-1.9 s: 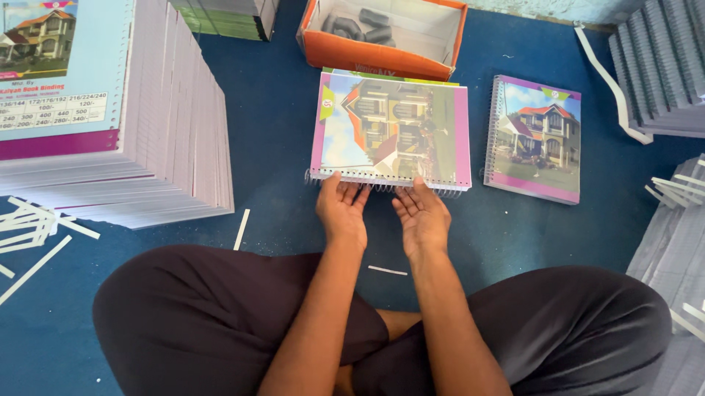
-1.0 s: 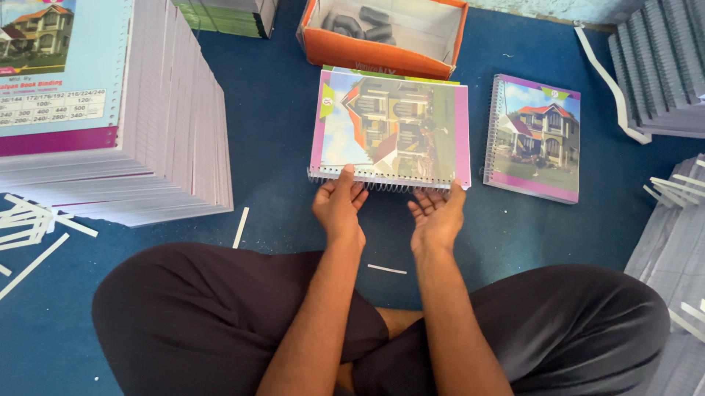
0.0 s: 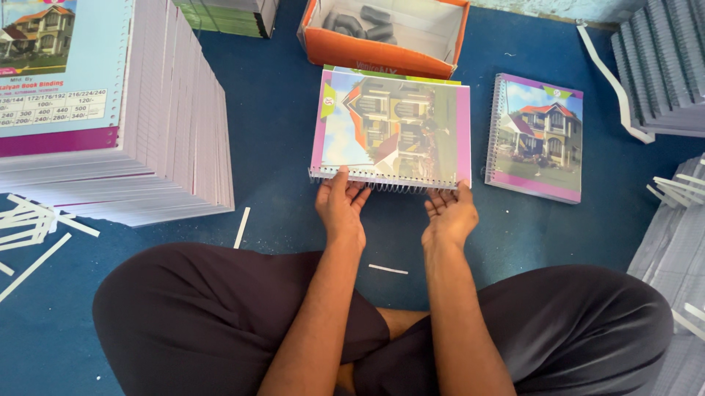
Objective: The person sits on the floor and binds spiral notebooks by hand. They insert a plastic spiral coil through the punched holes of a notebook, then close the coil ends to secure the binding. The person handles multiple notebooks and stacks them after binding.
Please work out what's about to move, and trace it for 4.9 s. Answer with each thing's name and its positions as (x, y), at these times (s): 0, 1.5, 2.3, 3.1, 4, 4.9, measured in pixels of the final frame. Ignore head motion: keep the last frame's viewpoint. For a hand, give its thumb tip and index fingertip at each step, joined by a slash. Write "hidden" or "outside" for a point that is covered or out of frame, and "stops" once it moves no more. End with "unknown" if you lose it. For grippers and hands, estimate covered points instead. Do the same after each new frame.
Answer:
right hand: (467, 179)/(448, 180) (428, 179)/(428, 180) (425, 173)/(423, 181) (429, 172)/(420, 184) (473, 178)/(455, 177) (475, 172)/(458, 178)

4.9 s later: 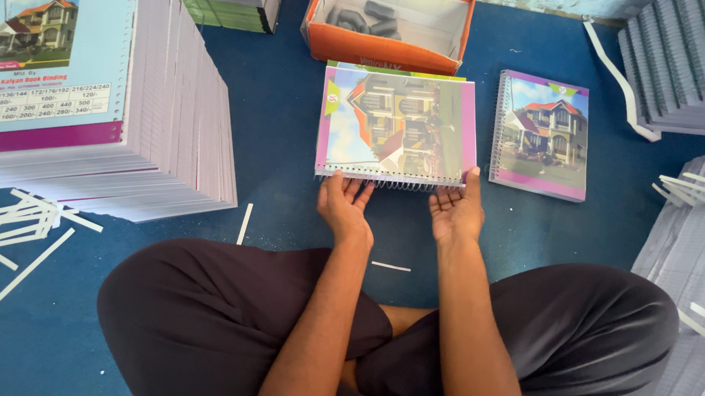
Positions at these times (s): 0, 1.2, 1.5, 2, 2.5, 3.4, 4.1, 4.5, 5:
spiral notebook with house cover and purple borders: (397, 126) (394, 127) (393, 127) (393, 124) (403, 115) (407, 165) (397, 171) (390, 165) (392, 165)
left hand: (336, 173)/(342, 167) (340, 167)/(344, 162) (348, 164)/(349, 172) (334, 164)/(314, 161) (334, 127)/(323, 106) (336, 147)/(323, 132) (328, 172)/(290, 126) (479, 177)/(498, 136) (490, 160)/(498, 138)
right hand: (477, 172)/(459, 178) (469, 175)/(450, 180) (455, 178)/(446, 177) (472, 176)/(478, 173) (478, 151)/(494, 122) (489, 156)/(499, 142) (460, 175)/(469, 157) (461, 175)/(464, 155) (502, 165)/(497, 159)

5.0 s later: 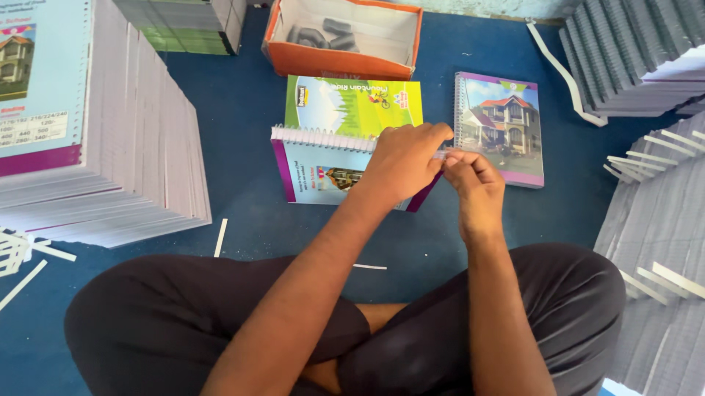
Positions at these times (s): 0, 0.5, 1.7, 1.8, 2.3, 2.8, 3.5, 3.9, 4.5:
left hand: (441, 156)/(446, 135) (445, 158)/(443, 146) (448, 157)/(440, 144) (447, 154)/(439, 142) (439, 157)/(438, 152) (443, 156)/(446, 147) (439, 160)/(444, 158) (442, 158)/(449, 137) (439, 160)/(438, 151)

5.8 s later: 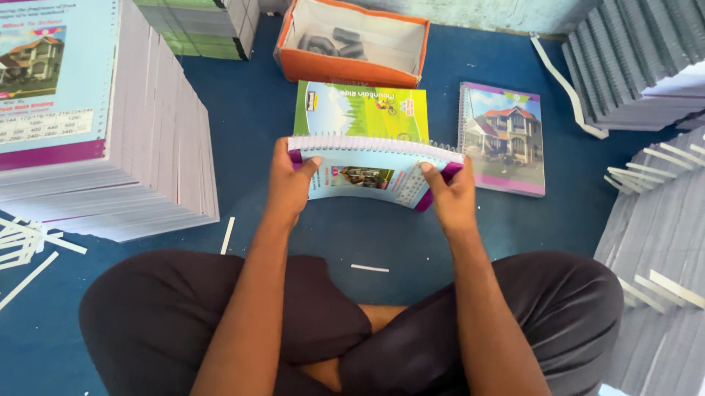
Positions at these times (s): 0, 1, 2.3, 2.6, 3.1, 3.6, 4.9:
spiral notebook with house cover and purple borders: (371, 172) (363, 165) (361, 139) (355, 154) (359, 174) (353, 170) (350, 171)
left hand: (316, 157)/(304, 139) (318, 178)/(301, 164) (355, 129)/(342, 106) (354, 143)/(366, 116) (357, 166)/(369, 146) (410, 180)/(411, 147) (437, 159)/(438, 145)
right hand: (425, 165)/(437, 155) (400, 163)/(397, 136) (408, 149)/(457, 98) (411, 157)/(417, 128) (407, 182)/(406, 167) (417, 179)/(418, 166) (449, 160)/(441, 157)

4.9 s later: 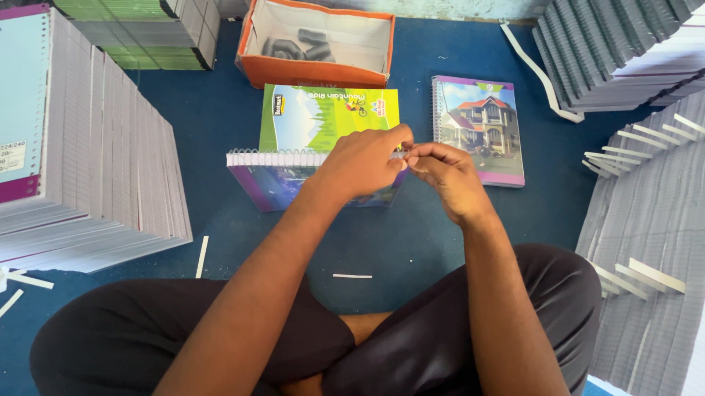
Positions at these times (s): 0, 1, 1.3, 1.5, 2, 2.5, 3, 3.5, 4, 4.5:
spiral notebook with house cover and purple borders: (316, 179) (315, 180) (315, 179) (318, 177) (318, 177) (317, 174) (319, 175) (320, 176) (325, 174) (333, 177)
left hand: (403, 161)/(404, 146) (400, 159)/(400, 145) (401, 159)/(396, 146) (402, 158)/(402, 151) (403, 162)/(403, 155) (404, 153)/(405, 138) (406, 160)/(406, 144) (369, 168)/(374, 118) (271, 170)/(252, 151) (276, 178)/(259, 158)
right hand: (417, 160)/(410, 157) (415, 157)/(408, 161) (414, 157)/(408, 159) (413, 151)/(409, 158) (420, 149)/(411, 148) (418, 144)/(414, 146) (416, 143)/(413, 148) (396, 170)/(401, 133) (380, 167)/(391, 154) (388, 175)/(401, 162)

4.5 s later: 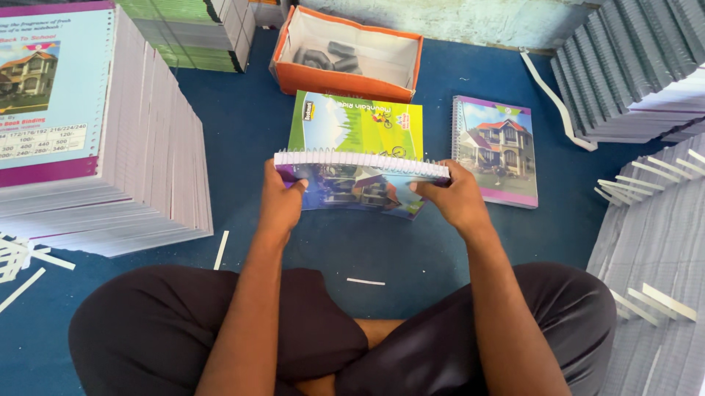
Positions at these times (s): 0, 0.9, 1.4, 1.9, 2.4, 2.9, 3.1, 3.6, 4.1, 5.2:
spiral notebook with house cover and purple borders: (359, 184) (370, 176) (511, 105) (557, 121) (523, 140) (516, 142) (515, 141) (512, 145) (514, 143) (501, 164)
left hand: (305, 180)/(291, 160) (304, 171)/(278, 149) (454, 146)/(446, 124) (517, 130)/(513, 123) (493, 141)/(487, 134) (489, 138)/(481, 135) (485, 138)/(479, 134) (483, 144)/(480, 134) (486, 144)/(473, 131) (334, 189)/(332, 171)
right hand: (413, 186)/(425, 174) (378, 165)/(370, 144) (568, 86)/(564, 64) (589, 120)/(591, 115) (557, 142)/(578, 130) (548, 151)/(565, 139) (545, 154)/(563, 141) (539, 156)/(557, 146) (547, 151)/(569, 139) (385, 196)/(385, 174)

